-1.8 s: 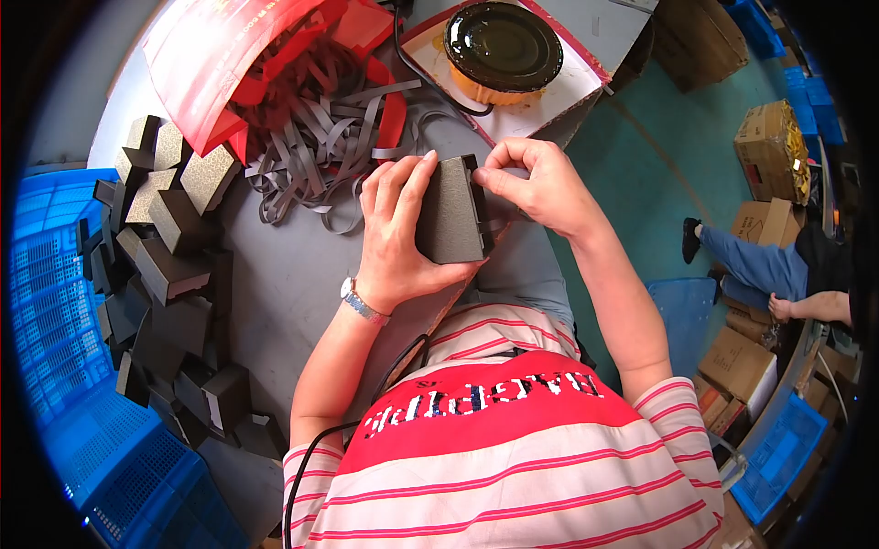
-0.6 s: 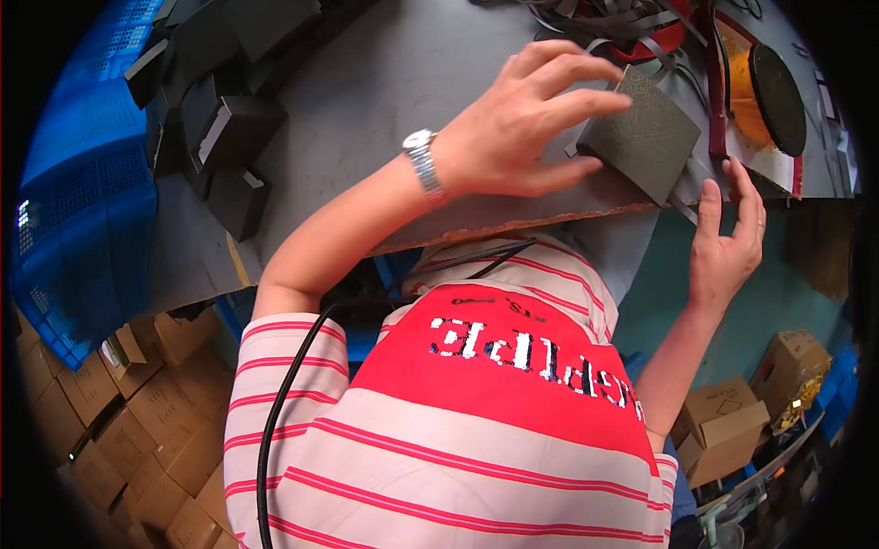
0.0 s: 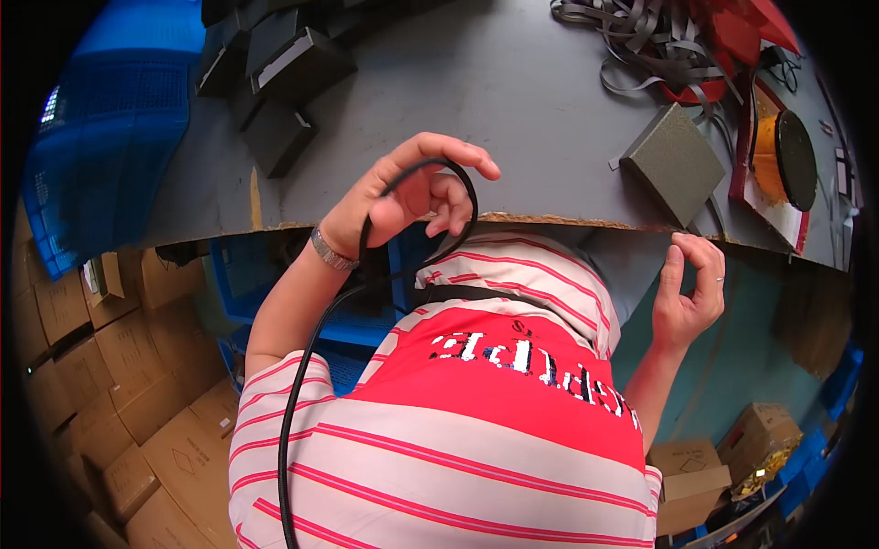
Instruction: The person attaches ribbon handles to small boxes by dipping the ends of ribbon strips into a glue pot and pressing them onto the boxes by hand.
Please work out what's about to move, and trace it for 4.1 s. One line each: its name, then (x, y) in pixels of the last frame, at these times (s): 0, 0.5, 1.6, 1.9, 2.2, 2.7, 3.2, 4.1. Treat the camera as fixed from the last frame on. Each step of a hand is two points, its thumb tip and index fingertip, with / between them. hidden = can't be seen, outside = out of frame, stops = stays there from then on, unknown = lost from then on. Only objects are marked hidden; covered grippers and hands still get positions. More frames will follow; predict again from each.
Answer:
small dark gift box: (673, 163) (673, 163) (673, 163) (673, 163) (679, 170) (537, 66) (504, 76) (547, 91)
gray ribbon strip: (718, 220) (718, 220) (718, 220) (718, 220) (718, 220) (589, 48) (493, 15) (514, 79)
gray ribbon strip: hidden hidden hidden hidden hidden hidden (677, 129) (655, 122)
black cable: (412, 169) (275, 179) hidden hidden hidden hidden hidden hidden
left hand: (356, 217)/(470, 157) (249, 147)/(286, 171) (578, 325)/(589, 303) (642, 338)/(650, 323) (662, 217)/(739, 150) (571, 113)/outside (512, 98)/(473, 25) (557, 146)/(595, 12)
right hand: (673, 246)/(678, 243) (640, 263)/(644, 257) (224, 517)/(213, 498) (328, 501)/(311, 475) (709, 295)/(701, 287) (705, 170)/(715, 158) (668, 185)/(677, 184) (690, 122)/(693, 120)

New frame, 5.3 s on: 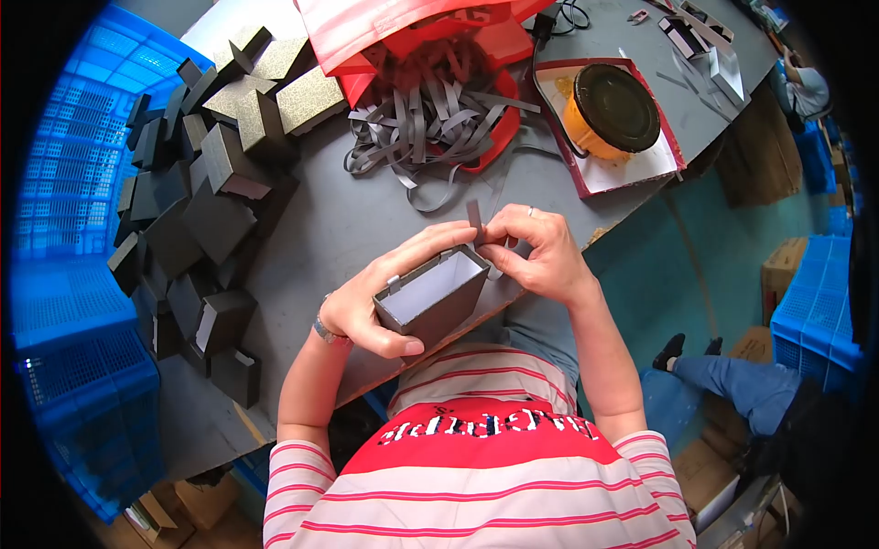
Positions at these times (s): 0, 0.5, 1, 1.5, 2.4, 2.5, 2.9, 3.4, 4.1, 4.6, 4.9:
small dark gift box: (433, 295) (479, 306) (521, 227) (504, 211) (505, 211) (511, 212) (520, 207) (525, 214) stops
gray ribbon strip: (394, 283) hidden hidden hidden hidden hidden (502, 245) (511, 253) (506, 255) (496, 246) (501, 246)
gray ribbon strip: (477, 226) (534, 264) (653, 251) (655, 229) (640, 224) (646, 234) (583, 246) (574, 247) (575, 260) (599, 242) (624, 234)
left hand: (411, 352)/(470, 235) (464, 365)/(527, 253) (536, 276)/(561, 157) (533, 248)/(523, 136) (534, 247)/(517, 131) (532, 245)/(520, 131) (525, 238)/(529, 131) (536, 250)/(540, 151) (530, 249)/(548, 154) (524, 250)/(544, 152) (529, 251)/(552, 152)
right hand: (486, 250)/(489, 242) (524, 240)/(514, 236) (676, 198)/(668, 199) (664, 149)/(661, 159) (657, 150)/(657, 162) (660, 162)/(660, 172) (559, 230)/(564, 236) (543, 239)/(552, 244) (560, 260)/(561, 264) (689, 235)/(684, 226) (683, 183)/(672, 182)

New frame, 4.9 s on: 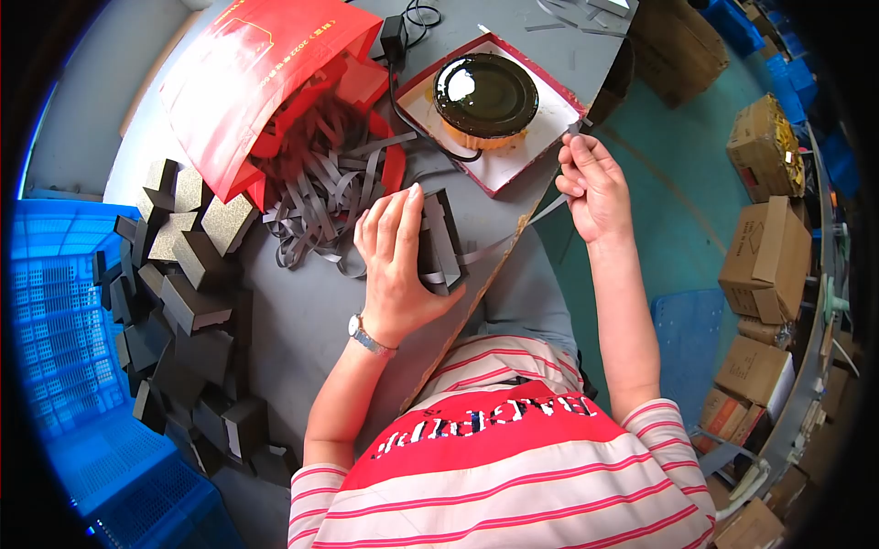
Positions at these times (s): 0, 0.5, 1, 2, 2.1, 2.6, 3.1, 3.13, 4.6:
small dark gift box: (438, 242) (448, 240) (458, 239) (461, 254) (462, 255) (449, 280) (329, 426) (334, 433) hidden
small dark gift box: (275, 464) (275, 464) (275, 464) (275, 464) (275, 464) (275, 464) (275, 464) (275, 464) (345, 389)
gray ribbon strip: (433, 277) (443, 275) (453, 273) (458, 285) (459, 286) (441, 311) (340, 438) (346, 444) hidden
gray ribbon strip: (540, 215) (543, 200) (542, 203) (534, 270) (535, 272) (515, 275) (351, 365) (358, 373) hidden
gray ribbon strip: hidden hidden hidden hidden hidden hidden (341, 268) (338, 269) (415, 362)
right hand: (579, 137)/(568, 141) (532, 118)/(534, 135) (528, 122)/(538, 139) (474, 221)/(488, 223) (474, 223)/(487, 224) (479, 222)/(475, 239) (362, 288)/(353, 278) (362, 287)/(354, 279) (432, 341)/(428, 336)

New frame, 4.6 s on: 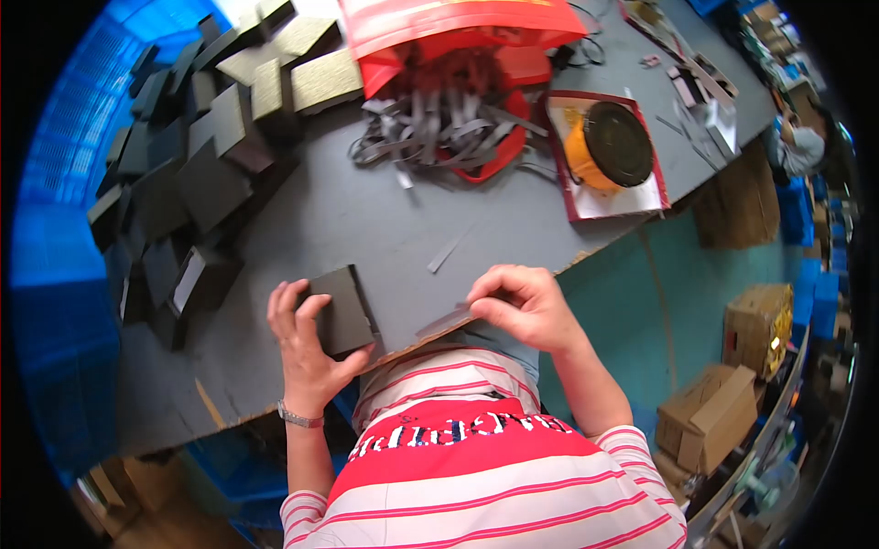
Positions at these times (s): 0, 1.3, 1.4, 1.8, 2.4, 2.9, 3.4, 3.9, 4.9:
small dark gift box: (341, 310) (412, 227) (425, 232) (441, 246) (449, 256) (448, 249) (481, 253) (523, 264) (510, 261)
gray ribbon strip: (446, 320) (622, 245) (592, 253) (514, 265) (498, 274) (529, 273) (578, 264) (603, 261) (584, 305)
left hand: (361, 343)/(326, 301) (411, 266)/(405, 179) (426, 275)/(418, 179) (442, 290)/(432, 191) (441, 293)/(449, 210) (444, 290)/(439, 199) (470, 293)/(482, 204) (507, 303)/(533, 218) (497, 298)/(520, 212)
right hand: (475, 308)/(474, 302) (641, 204)/(638, 211) (606, 216)/(604, 221) (485, 261)/(491, 266) (477, 274)/(483, 273) (575, 279)/(578, 280) (662, 233)/(658, 232) (642, 187)/(638, 197) (564, 239)/(565, 245)

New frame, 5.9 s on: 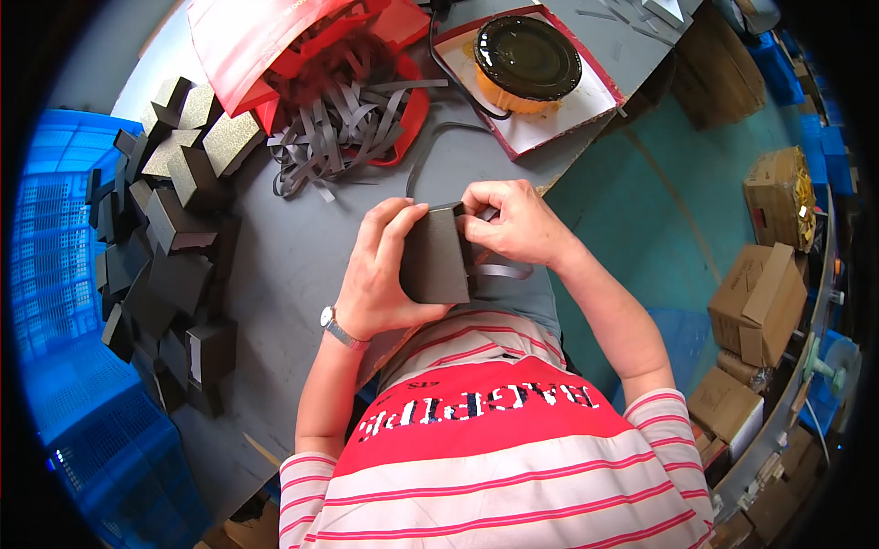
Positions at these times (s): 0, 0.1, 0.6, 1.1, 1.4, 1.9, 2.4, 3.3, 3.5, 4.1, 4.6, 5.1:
small dark gift box: (435, 254) (392, 264) (291, 285) (324, 289) (326, 288) (344, 279) (379, 258) (385, 255) (383, 255) (385, 254) (412, 237) (415, 240)
gray ribbon strip: (523, 270) (475, 255) (269, 240) (269, 278) (289, 274) (315, 270) (356, 253) (361, 247) (361, 247) (362, 248) (396, 253) (408, 255)
gray ribbon strip: (419, 158) (419, 158) (421, 164) (456, 178) (442, 185) (451, 184) (530, 178) (589, 111) (586, 110) (588, 105) (478, 257) (479, 241)
left hand: (440, 296)/(419, 206) (413, 307)/(364, 219) (327, 292)/(235, 284) (341, 340)/(248, 279) (351, 337)/(266, 228) (370, 332)/(313, 211) (406, 313)/(371, 192) (409, 307)/(376, 188) (410, 308)/(375, 187) (412, 307)/(376, 189) (437, 275)/(390, 176) (433, 271)/(394, 181)
right hand: (464, 223)/(470, 221) (435, 215)/(440, 215) (413, 238)/(398, 230) (399, 254)/(395, 244) (394, 253)/(393, 246) (414, 273)/(410, 268) (567, 144)/(561, 141) (588, 81)/(587, 87) (583, 79)/(583, 88) (579, 76)/(588, 91) (454, 238)/(461, 243) (435, 251)/(446, 253)

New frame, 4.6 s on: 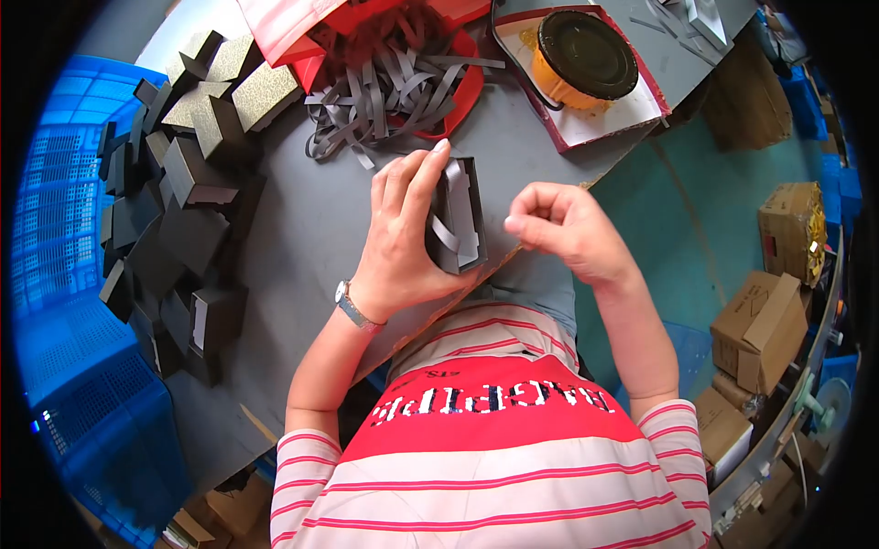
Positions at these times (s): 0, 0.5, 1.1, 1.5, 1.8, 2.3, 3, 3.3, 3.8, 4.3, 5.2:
small dark gift box: (456, 215) (458, 218) (460, 221) (441, 213) (456, 206) (497, 189) (485, 193) (483, 204) (487, 213) (463, 225) hidden
gray ribbon strip: (441, 229) (453, 232) (463, 236) (429, 229) (443, 218) (488, 198) (475, 202) (476, 211) (486, 220) (455, 235) hidden
gray ribbon strip: (519, 244) (516, 229) (505, 232) (535, 220) (578, 197) (595, 181) (589, 199) (561, 231) (542, 229) (534, 229) hidden
left hand: (479, 258)/(450, 146) (474, 253)/(453, 153) (482, 253)/(473, 166) (458, 244)/(435, 151) (470, 235)/(452, 139) (500, 221)/(505, 120) (503, 228)/(494, 126) (489, 238)/(491, 136) (508, 245)/(505, 152) (477, 262)/(463, 160) (233, 353)/(204, 344)
right hand: (507, 221)/(512, 227) (480, 232)/(489, 236) (485, 233)/(493, 228) (592, 218)/(596, 221) (672, 171)/(662, 166) (628, 97)/(628, 109) (587, 126)/(587, 137) (512, 168)/(518, 174) (505, 177)/(513, 181) (512, 166)/(501, 188) (369, 203)/(367, 196)

